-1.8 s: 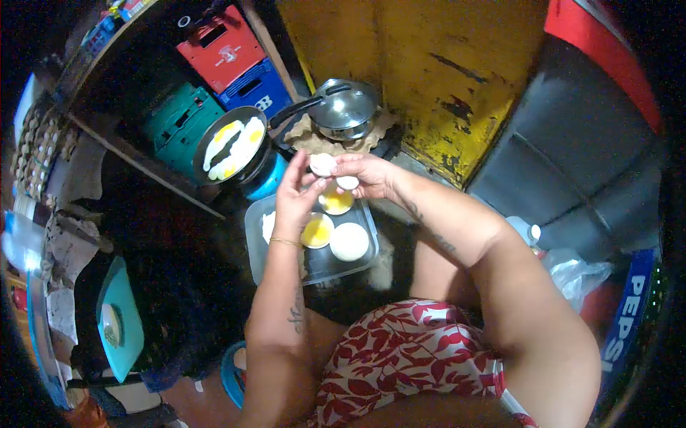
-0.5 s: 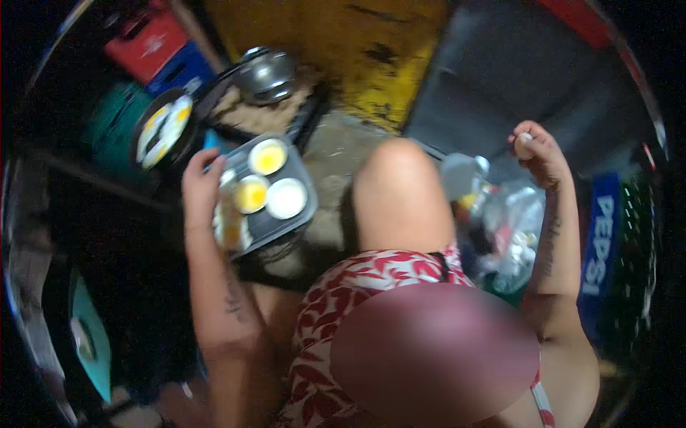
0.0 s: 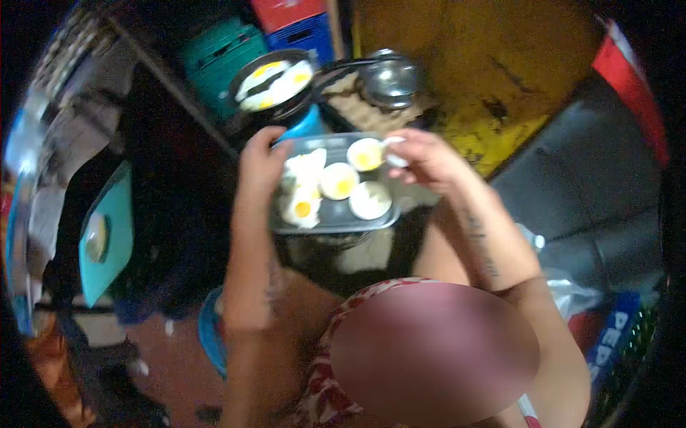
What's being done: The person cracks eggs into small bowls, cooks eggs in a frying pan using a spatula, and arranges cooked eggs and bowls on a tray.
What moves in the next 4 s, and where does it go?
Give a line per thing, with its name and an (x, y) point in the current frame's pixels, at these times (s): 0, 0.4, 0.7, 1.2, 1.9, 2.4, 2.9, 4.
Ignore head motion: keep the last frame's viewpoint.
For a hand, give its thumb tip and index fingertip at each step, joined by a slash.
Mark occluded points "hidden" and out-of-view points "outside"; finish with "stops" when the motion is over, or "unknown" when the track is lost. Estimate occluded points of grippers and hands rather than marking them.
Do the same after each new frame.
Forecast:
white egg: (396, 153) (394, 154) (392, 155) (390, 156) (373, 193) (370, 190) hidden hidden
left hand: (283, 143)/(277, 133) (279, 153)/(274, 142) (297, 151)/(292, 138) (380, 166)/(376, 146) (367, 199)/(369, 183) (371, 197)/(371, 182) (368, 201)/(367, 182) (372, 193)/(367, 180)
right hand: (390, 145)/(384, 142) (505, 116)/(501, 96) (547, 121)/(541, 107) (386, 160)/(383, 157) (370, 199)/(365, 186) (369, 200)/(364, 190) (367, 202)/(365, 194) (371, 195)/(367, 186)

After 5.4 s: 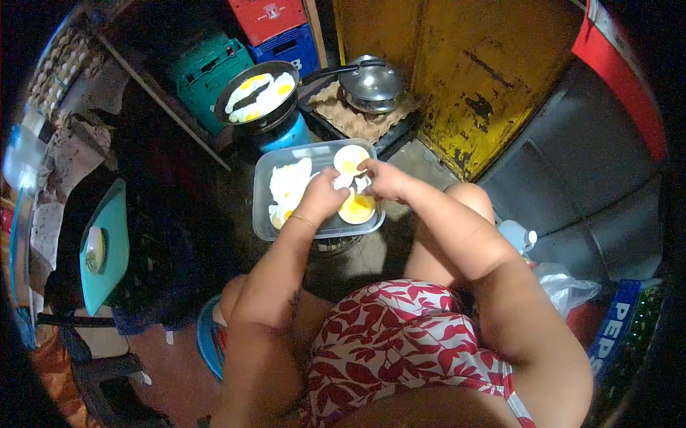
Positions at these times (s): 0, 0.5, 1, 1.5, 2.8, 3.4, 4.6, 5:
white egg: (353, 183) (354, 164) (546, 196) hidden hidden hidden hidden hidden
white seasoning dish with leaf print: (95, 249) (95, 249) (95, 249) (95, 249) (95, 249) (95, 249) (83, 244) (183, 191)
left hand: (345, 188)/(339, 175) (348, 174)/(346, 159) (315, 143)/(315, 143) (328, 154)/(325, 145) (230, 339)/(228, 340) (155, 223)/(147, 219) (80, 260)/(83, 256) (167, 214)/(167, 207)
right hand: (364, 194)/(358, 173) (351, 187)/(344, 157) (541, 215)/(542, 177) (570, 305)/(578, 296) (338, 163)/(339, 159) (298, 196)/(293, 183) (315, 205)/(311, 194) (251, 218)/(241, 205)

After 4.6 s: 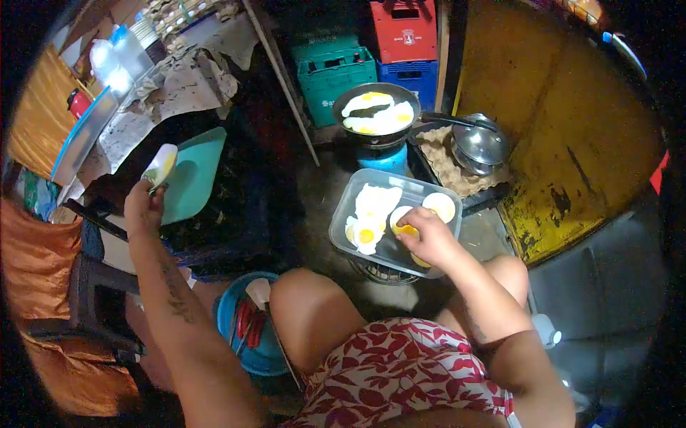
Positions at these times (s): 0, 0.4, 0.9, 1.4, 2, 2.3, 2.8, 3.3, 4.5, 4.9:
white seasoning dish with leaf print: (160, 168) (290, 174) (325, 196) (316, 192) (323, 192) (336, 196) (336, 193) (335, 191) (334, 191) (316, 186)
left hand: (150, 180)/(154, 179) (270, 186)/(271, 179) (316, 201)/(313, 194) (300, 197)/(298, 192) (306, 196)/(303, 192) (328, 199)/(326, 190) (326, 198)/(323, 190) (326, 195)/(321, 188) (322, 197)/(319, 190) (304, 196)/(302, 189)
right hand: (402, 237)/(403, 226) (354, 227)/(351, 212) (350, 190)/(352, 187) (413, 212)/(418, 209) (417, 215)/(422, 211) (356, 196)/(355, 182) (382, 173)/(387, 175) (415, 225)/(415, 221) (432, 183)/(440, 182) (436, 201)/(444, 197)

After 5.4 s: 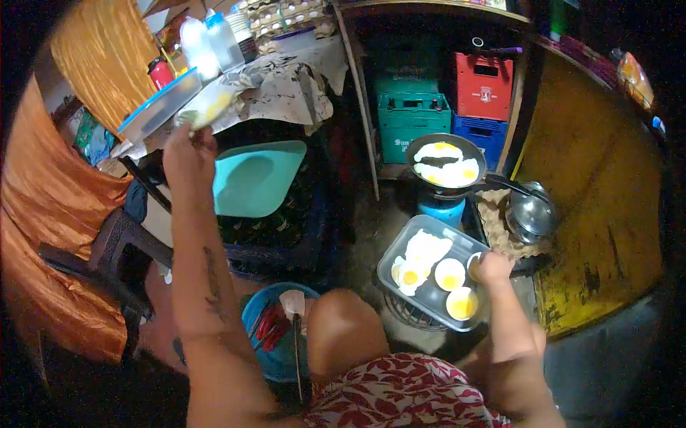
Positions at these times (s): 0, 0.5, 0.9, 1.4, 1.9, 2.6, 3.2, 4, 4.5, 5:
white seasoning dish with leaf print: (207, 107) (200, 89) hidden hidden hidden hidden hidden hidden hidden hidden
long metal spatula: (296, 337) (296, 337) (296, 337) (296, 337) (287, 338) (410, 209) (430, 176) stops
left hand: (201, 122)/(203, 119) (190, 93)/(189, 94) (201, 80)/(193, 78) (290, 338)/(280, 323) (287, 373)/(284, 378) (400, 296)/(395, 273) (411, 222)/(413, 196) (390, 205)/(399, 190) (387, 203)/(396, 196) (398, 200)/(404, 194)
right hand: (483, 261)/(485, 260) (484, 271)/(484, 266) (481, 267)/(484, 262) (476, 261)/(474, 253) (472, 265)/(474, 263) (447, 261)/(444, 251) (490, 253)/(487, 254) (484, 261)/(485, 259) (482, 263)/(483, 259) unknown

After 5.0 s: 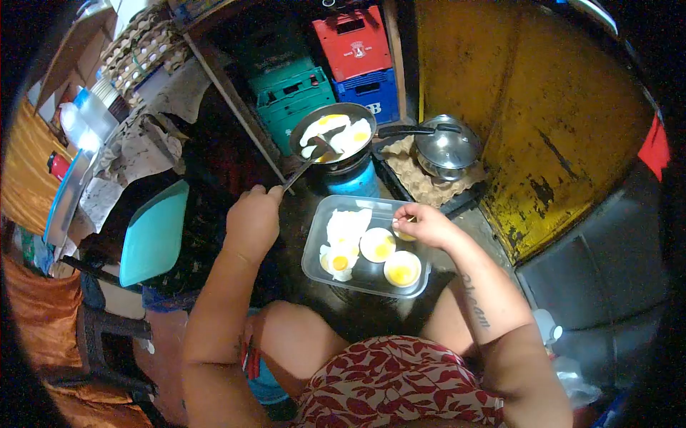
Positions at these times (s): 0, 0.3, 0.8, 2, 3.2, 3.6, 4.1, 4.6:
long metal spatula: (303, 166) (304, 163) (303, 161) (302, 164) (325, 162) (315, 163) (306, 168) (323, 155)
left hand: (268, 206)/(274, 197) (269, 198)/(271, 193) (268, 195)/(272, 189) (259, 199)/(269, 186) (301, 198)/(303, 186) (293, 207)/(292, 192) (285, 217)/(284, 203) (298, 199)/(299, 188)

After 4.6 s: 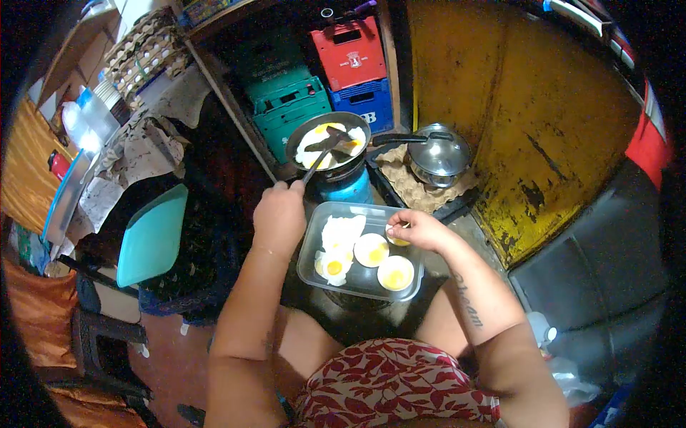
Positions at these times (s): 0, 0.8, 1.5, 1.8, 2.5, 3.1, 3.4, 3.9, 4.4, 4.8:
long metal spatula: (318, 160) (329, 141) (323, 141) (304, 147) (284, 170) (276, 179) (286, 173) (291, 161) (293, 166) (294, 160)
left hand: (294, 202)/(296, 192) (299, 168)/(303, 161) (300, 157)/(305, 152) (293, 183)/(289, 166) (290, 213)/(287, 204) (281, 217)/(271, 201) (280, 211)/(274, 196) (279, 195)/(280, 186) (276, 205)/(275, 193) (276, 201)/(278, 190)

